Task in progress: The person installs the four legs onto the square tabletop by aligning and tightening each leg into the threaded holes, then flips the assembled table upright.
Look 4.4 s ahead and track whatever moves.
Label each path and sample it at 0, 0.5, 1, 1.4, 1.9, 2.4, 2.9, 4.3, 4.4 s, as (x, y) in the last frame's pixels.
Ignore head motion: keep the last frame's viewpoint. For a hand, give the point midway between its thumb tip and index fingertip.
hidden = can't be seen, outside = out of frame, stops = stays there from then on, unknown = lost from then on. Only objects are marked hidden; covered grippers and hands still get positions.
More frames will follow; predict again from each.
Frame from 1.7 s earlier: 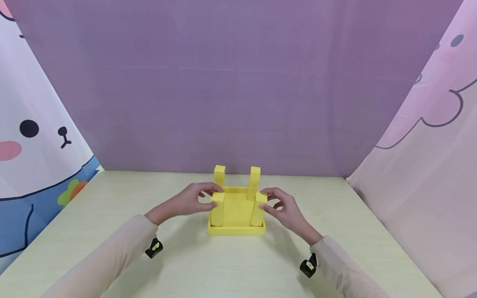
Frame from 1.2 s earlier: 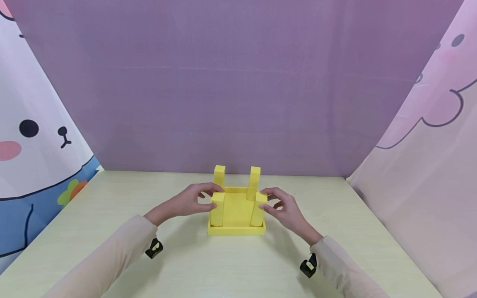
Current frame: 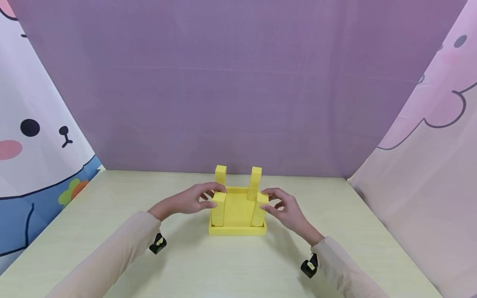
yellow square toy table: (238, 212) (238, 212) (238, 212) (238, 211) (238, 212) (239, 211) (239, 210) (240, 201) (239, 200)
yellow table leg: (218, 209) (218, 209) (218, 209) (218, 209) (219, 209) (219, 205) (220, 199) (219, 182) (219, 181)
left hand: (221, 200) (219, 200) (215, 203) (215, 206) (214, 206) (216, 201) (215, 192) (214, 180) (214, 179)
right hand: (261, 200) (260, 201) (261, 201) (261, 205) (261, 205) (264, 200) (264, 192) (262, 174) (262, 173)

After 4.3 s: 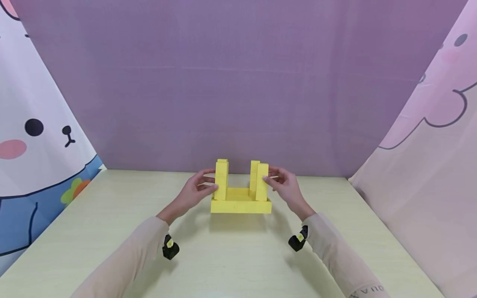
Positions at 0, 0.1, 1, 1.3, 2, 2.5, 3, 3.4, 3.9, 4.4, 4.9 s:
yellow square toy table: (241, 200) (241, 200) (240, 198) (240, 197) (242, 193) (241, 192) (240, 189) stops
yellow table leg: (221, 181) (221, 181) (220, 178) (221, 176) (221, 169) (221, 165) (221, 162) stops
left hand: (216, 179) (216, 178) (215, 175) (216, 174) (215, 168) (215, 168) (216, 166) (216, 165) (214, 166) (213, 173) (215, 180)
right hand: (263, 173) (264, 173) (263, 178) (263, 177) (262, 171) (262, 167) (263, 169) (264, 177) (265, 181) stops

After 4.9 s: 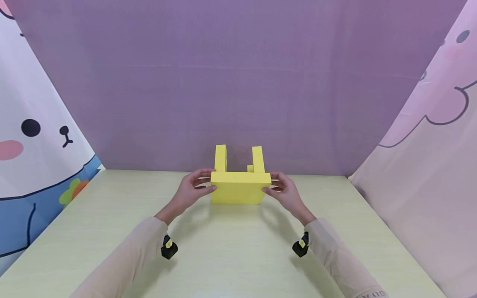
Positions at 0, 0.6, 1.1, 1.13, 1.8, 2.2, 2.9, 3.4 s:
yellow square toy table: (239, 187) (239, 189) (239, 193) (239, 194) (240, 197) (240, 195) (240, 193) (240, 189)
left hand: (214, 179) (214, 179) (214, 180) (214, 180) (214, 175) (213, 172) (213, 165) (213, 162)
right hand: (264, 183) (263, 182) (263, 183) (263, 183) (265, 180) (265, 177) (267, 170) (266, 166)

